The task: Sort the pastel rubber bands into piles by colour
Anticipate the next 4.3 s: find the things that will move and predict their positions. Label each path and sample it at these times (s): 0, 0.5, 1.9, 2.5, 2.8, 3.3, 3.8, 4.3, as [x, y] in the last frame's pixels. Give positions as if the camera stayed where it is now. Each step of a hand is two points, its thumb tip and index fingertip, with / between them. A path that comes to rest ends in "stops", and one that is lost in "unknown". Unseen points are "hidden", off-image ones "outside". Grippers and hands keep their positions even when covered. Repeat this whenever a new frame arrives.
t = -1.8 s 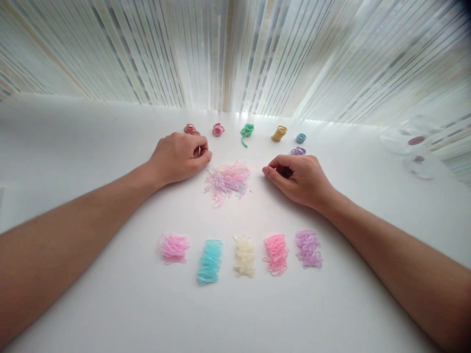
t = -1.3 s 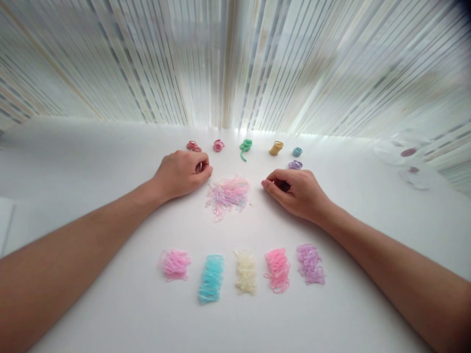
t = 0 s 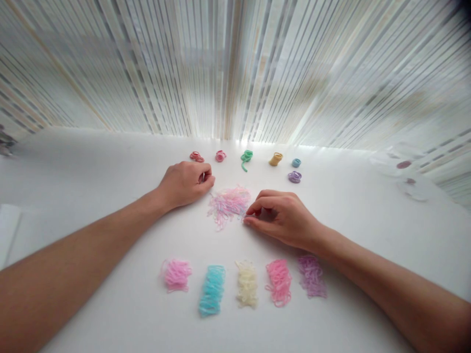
light blue rubber band: [244, 220] [244, 213] [254, 214] [253, 214] [253, 216] [253, 216] [235, 244] [211, 302]
right hand: [246, 218]/[249, 220] [250, 214]/[248, 219] [259, 215]/[262, 218] [260, 218]/[263, 220] [260, 218]/[263, 219] [259, 217]/[261, 219] [247, 244]/[248, 258] [226, 297]/[226, 314]

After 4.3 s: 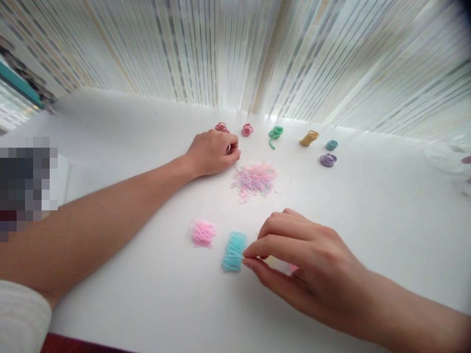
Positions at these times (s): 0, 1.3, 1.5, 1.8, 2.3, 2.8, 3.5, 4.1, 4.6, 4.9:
light blue rubber band: hidden hidden hidden hidden hidden [268, 166] [275, 169] [276, 170] [271, 183] [250, 225]
right hand: [251, 255]/[250, 269] [306, 164]/[307, 172] [296, 168]/[292, 170] [288, 170]/[283, 171] [280, 163]/[267, 157] [275, 165]/[267, 165] [281, 168]/[278, 172] [283, 167]/[280, 174] [279, 181]/[278, 188] [261, 222]/[259, 235]

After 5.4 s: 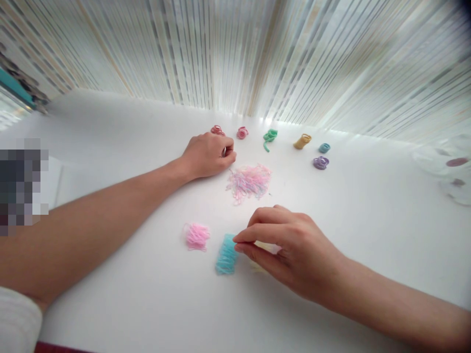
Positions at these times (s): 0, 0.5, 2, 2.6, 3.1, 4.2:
right hand: [239, 242]/[235, 251] [240, 244]/[236, 253] [270, 192]/[267, 198] [262, 192]/[264, 196] [269, 193]/[264, 197] [266, 191]/[261, 194]

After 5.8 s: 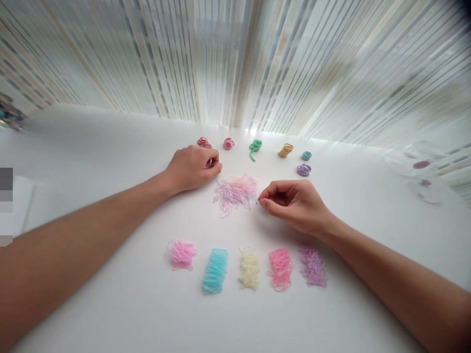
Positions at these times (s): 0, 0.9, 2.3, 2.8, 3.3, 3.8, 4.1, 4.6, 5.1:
light blue rubber band: [254, 201] [223, 270] [215, 276] hidden hidden hidden hidden hidden hidden
right hand: [257, 208]/[259, 206] [239, 266]/[238, 283] [227, 273]/[227, 285] [273, 188]/[274, 196] [261, 195]/[262, 200] [260, 201]/[262, 203] [257, 203]/[261, 203] [264, 201]/[265, 201] [258, 200]/[264, 201]

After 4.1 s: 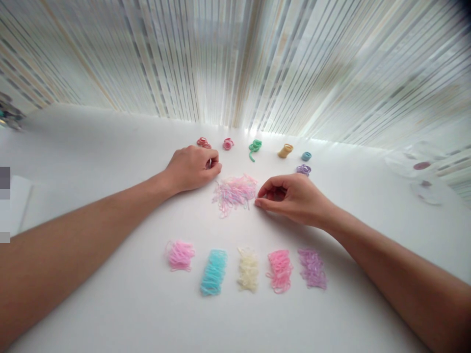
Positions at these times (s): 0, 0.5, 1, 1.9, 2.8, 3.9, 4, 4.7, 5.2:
pink rubber band: hidden [257, 197] [256, 195] [269, 217] [264, 213] [262, 200] [260, 198] stops
lilac rubber band: hidden hidden hidden hidden hidden hidden hidden [248, 207] [258, 205]
right hand: [256, 204]/[261, 204] [264, 202]/[265, 201] [258, 200]/[264, 201] [277, 223]/[276, 218] [271, 211]/[276, 216] [270, 203]/[271, 204] [267, 200]/[268, 201] [253, 208]/[254, 211] [270, 209]/[267, 213]

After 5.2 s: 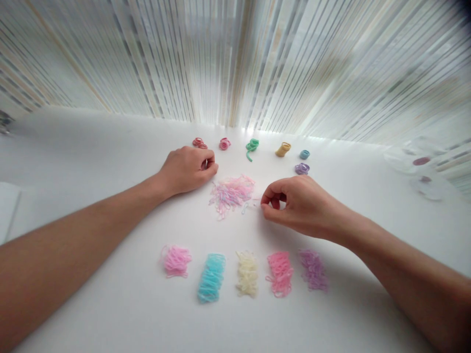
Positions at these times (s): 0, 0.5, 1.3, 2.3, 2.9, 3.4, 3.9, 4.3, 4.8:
lilac rubber band: [257, 206] [277, 206] [321, 268] hidden hidden hidden hidden hidden hidden
right hand: [269, 210]/[266, 214] [290, 215]/[293, 220] [345, 273]/[338, 279] [341, 259]/[344, 266] [293, 200]/[295, 202] [257, 203]/[255, 203] [254, 206]/[246, 206] [253, 207]/[250, 206] [253, 206]/[253, 211]

